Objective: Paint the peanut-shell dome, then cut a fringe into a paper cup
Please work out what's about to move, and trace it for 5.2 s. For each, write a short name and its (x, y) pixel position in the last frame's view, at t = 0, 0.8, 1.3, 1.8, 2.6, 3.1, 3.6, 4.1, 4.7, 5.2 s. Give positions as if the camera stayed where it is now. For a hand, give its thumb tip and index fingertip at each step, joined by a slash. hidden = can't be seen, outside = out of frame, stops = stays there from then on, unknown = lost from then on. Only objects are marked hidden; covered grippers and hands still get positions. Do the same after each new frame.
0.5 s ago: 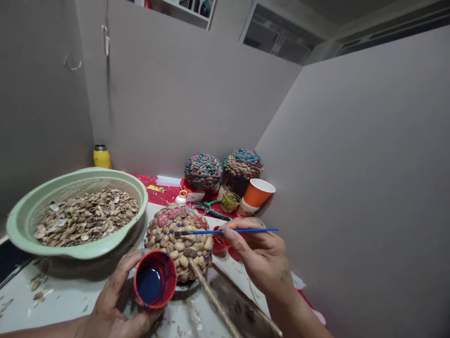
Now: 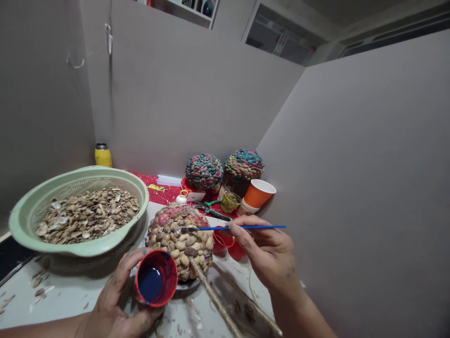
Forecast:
blue paintbrush: (233, 228) (225, 244) (237, 275) (218, 300) (233, 229) (235, 232) (236, 235) (243, 241) (221, 250) (229, 258)
red cup of blue paint: (155, 278) (156, 279) (159, 283) (165, 298) (156, 260) (155, 260) (154, 259) (149, 267) (162, 305) (161, 297)
left hand: (154, 294)/(146, 255) (153, 294)/(147, 256) (156, 296)/(151, 257) (161, 305)/(161, 270) (156, 276)/(146, 241) (156, 275)/(146, 241) (153, 277)/(144, 241) (149, 286)/(140, 247) (155, 318)/(151, 272) (156, 311)/(152, 270)
right hand: (230, 226)/(227, 234) (220, 244)/(216, 250) (225, 277)/(220, 278) (205, 304)/(194, 307) (231, 225)/(225, 234) (231, 228)/(226, 237) (232, 232)/(229, 241) (232, 240)/(226, 242) (215, 252)/(208, 250) (227, 260)/(217, 259)

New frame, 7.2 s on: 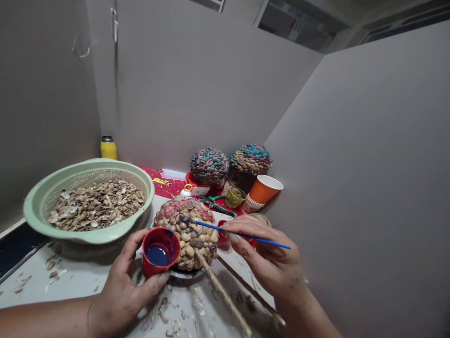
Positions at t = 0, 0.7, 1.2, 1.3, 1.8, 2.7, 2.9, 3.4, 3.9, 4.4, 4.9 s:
blue paintbrush: (235, 233) (226, 243) (221, 244) (216, 243) (228, 234) (242, 247) (225, 247) (232, 239) (237, 244) (229, 249) (225, 250)
red cup of blue paint: (160, 252) (157, 251) (157, 258) (157, 258) (158, 261) (158, 266) (159, 269) (160, 270) (160, 270) (162, 274) (165, 291)
left hand: (161, 267)/(152, 236) (156, 265)/(147, 234) (154, 273)/(146, 239) (155, 273)/(146, 239) (156, 274)/(148, 240) (155, 281)/(148, 243) (155, 282)/(150, 246) (156, 282)/(150, 247) (157, 284)/(152, 247) (157, 287)/(153, 251) (156, 302)/(155, 261)
right hand: (227, 234)/(223, 233) (220, 244)/(213, 242) (213, 246)/(205, 243) (214, 246)/(204, 245) (225, 235)/(219, 237) (230, 243)/(224, 250) (220, 245)/(213, 249) (224, 239)/(219, 244) (225, 244)/(222, 249) (219, 248)/(216, 252) (217, 251)/(211, 251)

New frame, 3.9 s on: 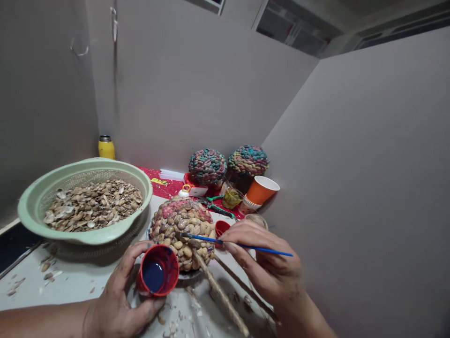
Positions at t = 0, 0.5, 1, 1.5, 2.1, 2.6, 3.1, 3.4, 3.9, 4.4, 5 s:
blue paintbrush: (236, 244) (227, 250) (224, 251) (240, 279) (233, 285) (244, 234) (243, 236) (247, 237) (249, 238) (250, 235) (252, 249)
red cup of blue paint: (158, 271) (160, 275) (163, 292) (164, 282) (168, 288) (159, 256) stops
left hand: (155, 285)/(150, 248) (155, 288)/(151, 252) (154, 303)/(153, 261) (160, 294)/(157, 256) (163, 297)/(160, 258) (158, 270)/(150, 237) stops
right hand: (223, 244)/(220, 249) (218, 248)/(214, 252) (216, 251)/(210, 252) (234, 285)/(221, 284) (222, 288)/(211, 294) (235, 232)/(229, 239) (235, 234)/(231, 242) (237, 236)/(235, 248) (238, 236)/(236, 246) (242, 232)/(240, 245) (240, 248)/(233, 250)

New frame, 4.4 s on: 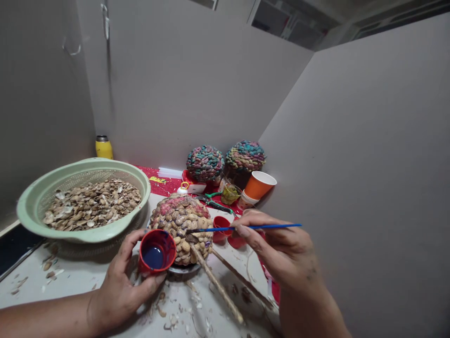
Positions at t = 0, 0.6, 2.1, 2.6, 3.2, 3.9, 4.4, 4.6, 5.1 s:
blue paintbrush: (244, 228) (246, 241) (303, 241) (302, 233) (419, 250) (361, 203) (303, 188) (301, 188) (325, 220)
red cup of blue paint: (157, 253) (157, 252) (156, 266) (225, 259) (318, 259) (310, 212) (269, 195) (262, 194) (199, 164)
left hand: (155, 265)/(147, 234) (155, 264)/(146, 233) (152, 277)/(145, 242) (222, 277)/(202, 216) (295, 272)/(295, 213) (260, 222)/(252, 175) (265, 212)/(276, 167) (262, 209)/(265, 167) (203, 173)/(204, 153)
right hand: (237, 226)/(234, 238) (235, 241)/(227, 243) (268, 232)/(260, 224) (238, 313)/(262, 200) (316, 291)/(349, 212) (309, 216)/(329, 187) (266, 204)/(281, 174) (267, 203)/(281, 175) (289, 227)/(310, 208)

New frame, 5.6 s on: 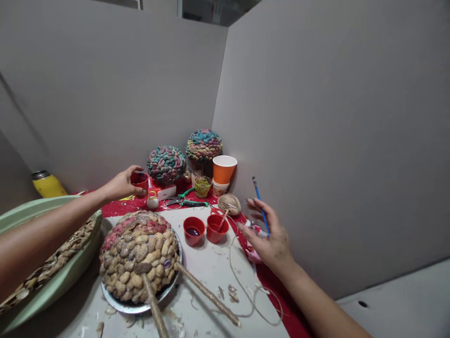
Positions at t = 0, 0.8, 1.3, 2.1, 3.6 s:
blue paintbrush: (261, 206) (239, 214) (237, 212) (244, 210) (278, 180)
red cup of blue paint: (139, 183) (173, 204) (176, 205) (175, 205) (170, 215)
red cup of red paint with stir stick: (217, 228) (217, 228) (218, 228) (224, 226) (237, 206)
left hand: (148, 192)/(146, 175) (179, 205)/(179, 198) (179, 207)/(181, 201) (178, 208)/(180, 202) (179, 197)/(177, 150)
right hand: (239, 222)/(252, 200) (218, 234)/(230, 206) (217, 233)/(229, 205) (220, 230)/(236, 202) (237, 221)/(263, 168)

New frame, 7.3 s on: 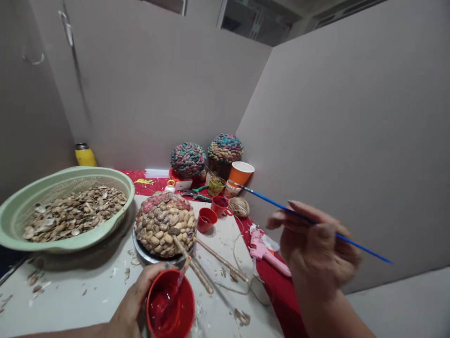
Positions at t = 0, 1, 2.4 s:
blue paintbrush: (309, 222) (194, 270) (200, 235)
red cup of red paint with stir stick: (171, 305) (155, 273) (155, 260)
left hand: (175, 336)/(163, 270) (165, 285)/(153, 245) (163, 269)/(152, 234)
right hand: (316, 224)/(295, 209) (188, 281)/(181, 288) (192, 236)/(190, 246)

